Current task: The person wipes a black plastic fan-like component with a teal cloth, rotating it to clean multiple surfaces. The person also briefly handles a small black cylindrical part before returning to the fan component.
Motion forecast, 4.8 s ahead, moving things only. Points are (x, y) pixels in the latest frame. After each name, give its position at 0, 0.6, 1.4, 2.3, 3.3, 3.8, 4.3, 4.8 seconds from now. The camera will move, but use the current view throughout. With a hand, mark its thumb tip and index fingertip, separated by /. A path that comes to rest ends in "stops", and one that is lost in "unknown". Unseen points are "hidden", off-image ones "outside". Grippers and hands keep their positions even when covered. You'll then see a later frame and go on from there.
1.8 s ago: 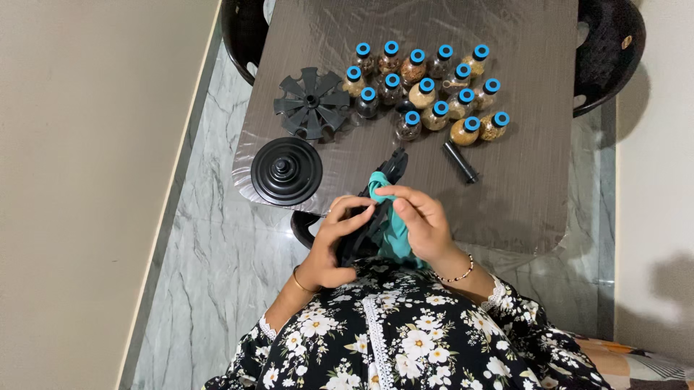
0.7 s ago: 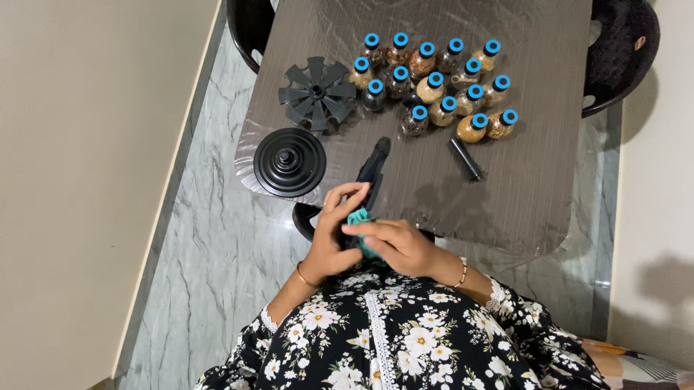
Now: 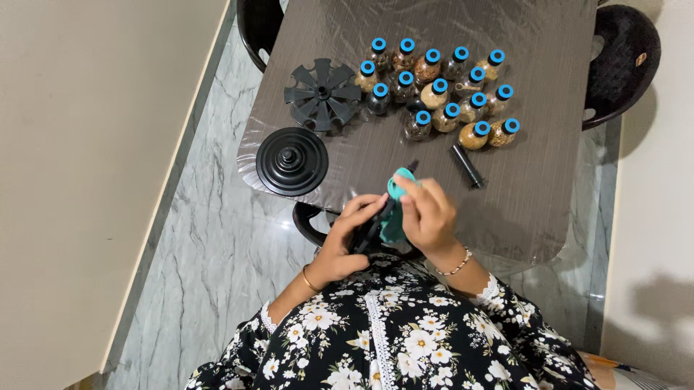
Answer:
black plastic fan-like disc: (383, 212) (398, 212) (391, 214) (392, 218) (386, 218) (392, 223) (376, 215) (364, 216)
teal cloth: (397, 206) (402, 229) (404, 218) (420, 200) (410, 218) (437, 173) (415, 223) (431, 221)
left hand: (365, 263)/(385, 203) (368, 277)/(394, 220) (364, 275)/(390, 223) (351, 286)/(383, 232) (344, 280)/(363, 225) (343, 278)/(371, 224) (324, 269)/(347, 208) (303, 265)/(331, 197)
right hand: (404, 192)/(400, 178) (394, 240)/(401, 229) (408, 209)/(395, 197) (433, 182)/(418, 173) (421, 193)/(425, 171) (444, 180)/(436, 167) (430, 178)/(426, 181) (429, 189)/(431, 181)

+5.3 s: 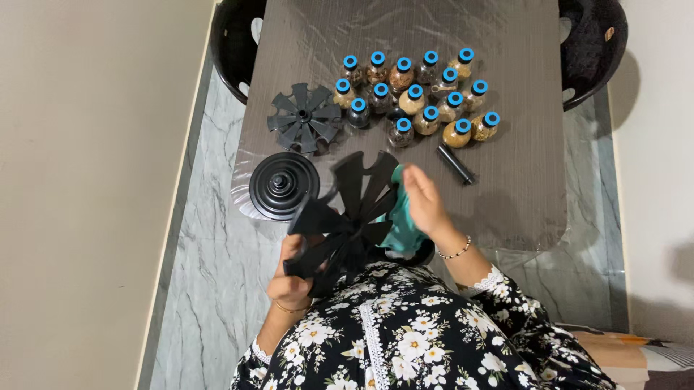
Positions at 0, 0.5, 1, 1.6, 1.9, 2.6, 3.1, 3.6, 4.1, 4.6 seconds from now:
black plastic fan-like disc: (347, 226) (338, 219) (328, 211) (321, 206) (335, 209) (313, 194) (315, 194) (301, 184) (308, 183) (299, 181)
teal cloth: (401, 222) (397, 227) (401, 228) (406, 227) (407, 217) (413, 204) (387, 223) (369, 233) (378, 227) (369, 240)
left hand: (294, 284)/(307, 217) (283, 275)/(294, 199) (268, 272)/(276, 205) (259, 266)/(272, 209) (277, 265)/(286, 205) (256, 256)/(252, 188) (262, 256)/(254, 192) (255, 254)/(241, 187) (257, 252)/(245, 182) (241, 247)/(231, 180)
right hand: (405, 173)/(395, 174) (405, 189)/(400, 188) (401, 188)/(395, 199) (391, 204)/(389, 195) (403, 186)/(416, 174) (410, 187)/(411, 178) (397, 188)/(402, 190) (366, 207)/(374, 210) (376, 211)/(379, 207) (370, 228)/(374, 221)

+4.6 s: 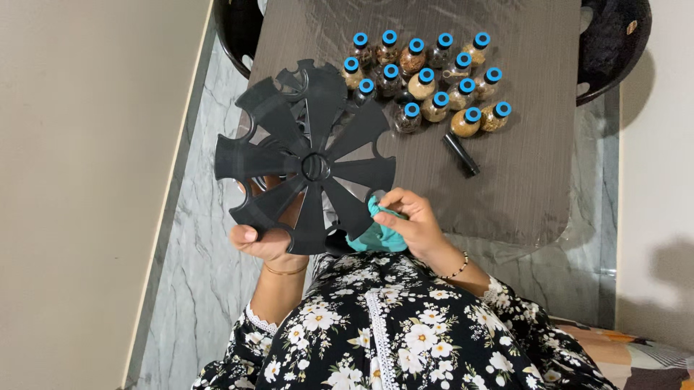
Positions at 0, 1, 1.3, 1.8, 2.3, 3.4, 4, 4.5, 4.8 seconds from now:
black plastic fan-like disc: (313, 166) (300, 156) (307, 152) (308, 153) (310, 173) (305, 161) (297, 160) stops
teal cloth: (377, 231) (362, 220) (353, 211) (347, 230) (345, 244) (339, 229) (353, 233) (347, 239) (348, 226)
left hand: (251, 230)/(243, 159) (254, 221)/(244, 159) (273, 216)/(251, 154) (268, 208)/(254, 149) (267, 219)/(263, 174) (263, 209)/(254, 153) (283, 201)/(249, 167) (306, 203)/(256, 176) (344, 204)/(272, 184)
right hand: (379, 218)/(383, 212) (358, 228)/(364, 216) (346, 217)/(345, 214) (348, 225)/(348, 218) (344, 238)/(343, 233) (347, 230)/(337, 223) (355, 230)/(351, 223) (351, 225)/(348, 216) (343, 219)/(346, 211)

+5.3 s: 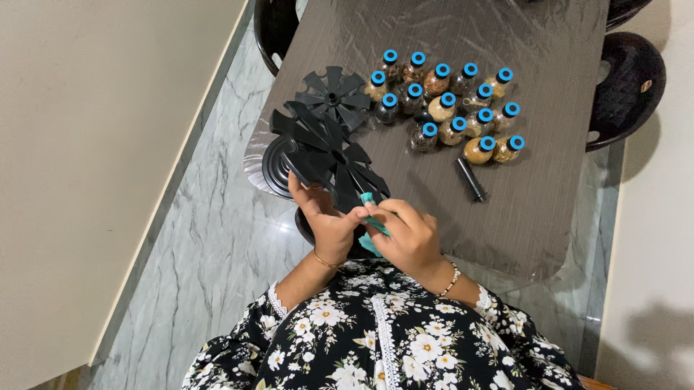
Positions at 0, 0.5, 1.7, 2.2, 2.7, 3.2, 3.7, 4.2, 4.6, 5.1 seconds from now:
black plastic fan-like disc: (334, 159) (346, 168) (384, 181) (388, 186) (384, 188) (400, 197) (402, 204) (398, 202) (398, 216) (395, 216)
teal cloth: (372, 225) (369, 227) (381, 221) (401, 206) (396, 230) (410, 210) (403, 230) (417, 214) (418, 222) (429, 215)
left hand: (365, 210)/(296, 167) (344, 204)/(320, 168) (397, 238)/(379, 175) (395, 242)/(392, 183) (393, 243)/(391, 187) (396, 255)/(402, 203) (388, 261)/(403, 208) (387, 253)/(401, 205) (376, 267)/(396, 211) (360, 275)/(389, 221)
right hand: (371, 220)/(371, 208) (375, 229)/(370, 219) (376, 215)/(391, 214) (379, 221)/(394, 212) (397, 222)/(388, 213) (427, 197)/(424, 184) (428, 199)/(423, 186) (419, 203)/(414, 189) (452, 191)/(445, 178) (446, 188)/(441, 173)

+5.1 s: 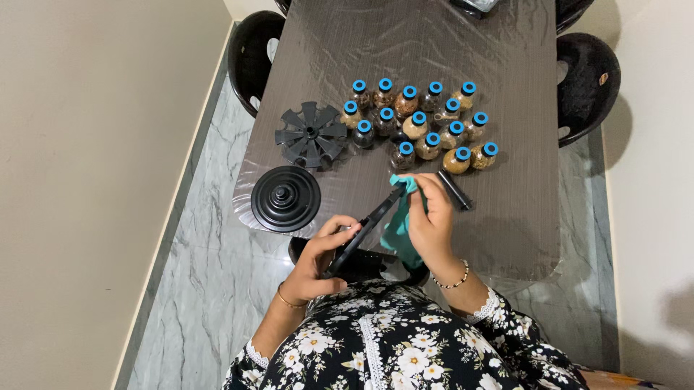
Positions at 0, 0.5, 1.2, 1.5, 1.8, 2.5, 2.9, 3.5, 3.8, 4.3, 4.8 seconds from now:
black plastic fan-like disc: (365, 227) (362, 230) (373, 230) (370, 230) (368, 229) (370, 229) (381, 230) (364, 223) (363, 226) (359, 212) (350, 211)
teal cloth: (400, 222) (392, 232) (413, 232) (413, 230) (414, 232) (425, 229) (422, 243) (437, 224) (426, 243) (405, 241) (412, 242)
left hand: (340, 291)/(360, 233) (331, 290)/(347, 229) (332, 288)/(354, 227) (323, 286)/(347, 224) (323, 284)/(345, 219) (326, 285)/(350, 231) (337, 284)/(355, 229) (302, 264)/(317, 211) (295, 262)/(316, 219) (301, 265)/(309, 199) (287, 264)/(290, 212)
right hand: (413, 193)/(404, 180) (412, 194)/(403, 179) (428, 183)/(423, 171) (426, 183)/(423, 174) (425, 186)/(417, 181) (434, 200)/(423, 182) (433, 192)/(429, 184) (433, 195)/(432, 182) (430, 198)/(432, 183) (410, 204)/(411, 195) (405, 214)/(406, 202)

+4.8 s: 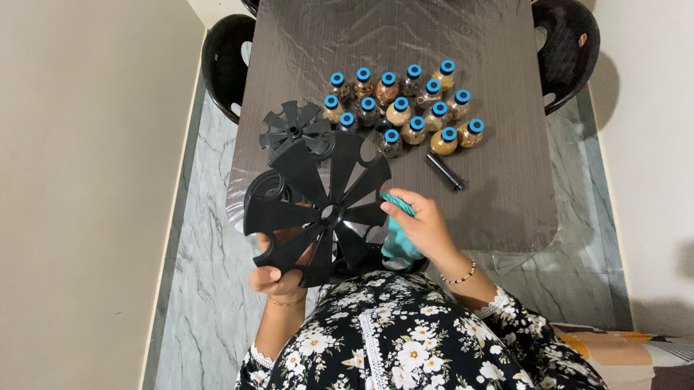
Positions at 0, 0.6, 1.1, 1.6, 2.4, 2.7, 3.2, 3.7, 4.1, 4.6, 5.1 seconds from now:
black plastic fan-like disc: (327, 212) (313, 204) (298, 198) (308, 204) (327, 210) (326, 210) (335, 211) (339, 214) stops
teal cloth: (398, 233) (385, 239) (377, 238) (368, 256) (342, 231) (342, 217) (348, 210) (353, 224) (362, 219) (363, 246) (363, 236)
left hand: (272, 274)/(266, 222) (256, 259)/(260, 209) (247, 256)/(245, 205) (281, 252)/(252, 227) (284, 265)/(278, 212) (283, 264)/(284, 210) (292, 271)/(290, 218) (293, 269)/(291, 234) (298, 267)/(296, 221) (321, 281)/(304, 228) (312, 264)/(314, 203)
right hand: (387, 206)/(387, 193) (394, 205)/(386, 198) (377, 214)/(364, 219) (361, 232)/(372, 235) (344, 229)/(337, 216) (336, 212)/(337, 205) (340, 220)/(335, 212) (361, 233)/(340, 227) (361, 224)/(352, 221) (354, 229)/(360, 223) (362, 228)/(355, 225)

